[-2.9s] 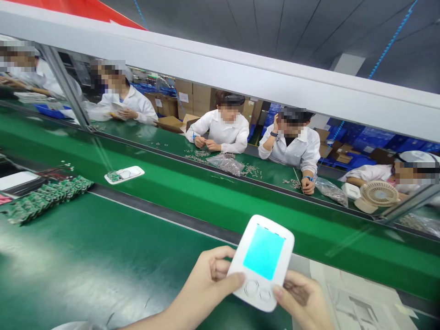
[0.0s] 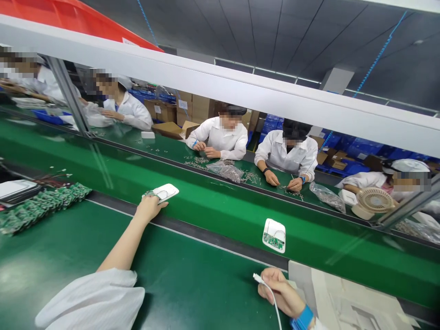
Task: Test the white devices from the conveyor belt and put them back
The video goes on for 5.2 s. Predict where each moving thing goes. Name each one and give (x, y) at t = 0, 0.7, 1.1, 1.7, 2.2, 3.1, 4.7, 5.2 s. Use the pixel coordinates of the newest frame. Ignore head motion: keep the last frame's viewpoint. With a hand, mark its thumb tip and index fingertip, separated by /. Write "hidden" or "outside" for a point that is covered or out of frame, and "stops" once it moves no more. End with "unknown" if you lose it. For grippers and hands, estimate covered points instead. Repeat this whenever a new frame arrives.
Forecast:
white device with LCD screen: (161, 193) (173, 196) (182, 199) (204, 205) (261, 251) (257, 251) (274, 254) (271, 245)
white USB cable: (272, 293) (272, 293) (272, 293) (273, 296) (281, 308) (283, 314) hidden hidden
right hand: (263, 275)/(264, 284) (263, 274)/(264, 286) (262, 273)/(264, 285) (266, 266)/(260, 271) (262, 275)/(272, 300) (259, 280)/(262, 292) unknown

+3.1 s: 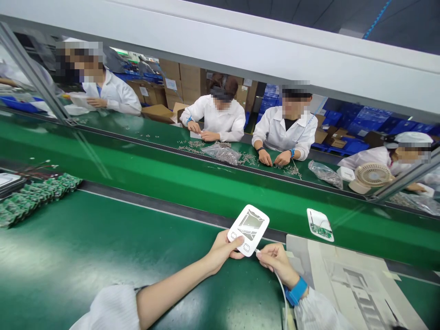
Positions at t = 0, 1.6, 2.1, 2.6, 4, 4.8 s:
white device with LCD screen: (248, 231) hidden hidden hidden (221, 196) (273, 209)
white USB cable: (279, 280) hidden hidden (290, 284) (277, 277) (282, 281)
left hand: (246, 238)/(247, 236) (254, 282)/(254, 280) (252, 274)/(252, 271) (251, 251)/(251, 252) (237, 205)/(231, 205) (268, 276)/(255, 264)

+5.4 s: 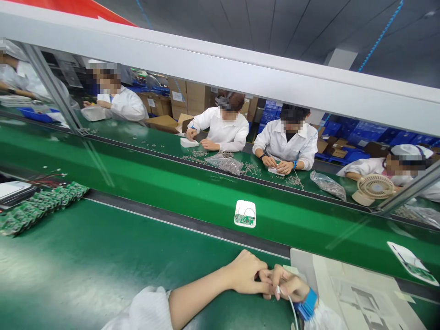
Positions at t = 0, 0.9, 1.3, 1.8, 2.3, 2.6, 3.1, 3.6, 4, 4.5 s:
left hand: (273, 294)/(257, 280) (273, 303)/(254, 285) (264, 280)/(253, 266) (204, 202)/(201, 196) (202, 204)/(200, 195) (204, 205)/(204, 196) (205, 206)/(207, 196) (208, 207)/(209, 206) (210, 206)/(209, 207) (213, 208)/(210, 213)
right hand: (283, 294)/(278, 294) (285, 297)/(277, 299) (285, 287)/(281, 291) (282, 287)/(280, 288) (278, 287)/(278, 285) stops

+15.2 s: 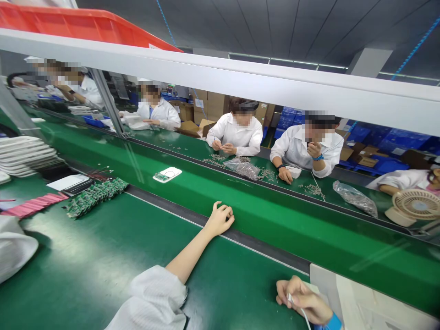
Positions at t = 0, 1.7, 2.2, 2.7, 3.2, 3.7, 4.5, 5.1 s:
white device with LCD screen: (167, 174) (179, 176) (189, 171) (212, 191) (295, 261) (295, 256) (297, 256) (303, 255)
white USB cable: (305, 313) hidden hidden (292, 308) outside outside outside (305, 329)
left hand: (232, 215)/(232, 218) (190, 188)/(183, 187) (188, 181)/(187, 177) (212, 193)/(214, 192) (263, 255)/(265, 248) (264, 255)/(264, 250) (265, 256)/(263, 252) (269, 256)/(262, 253)

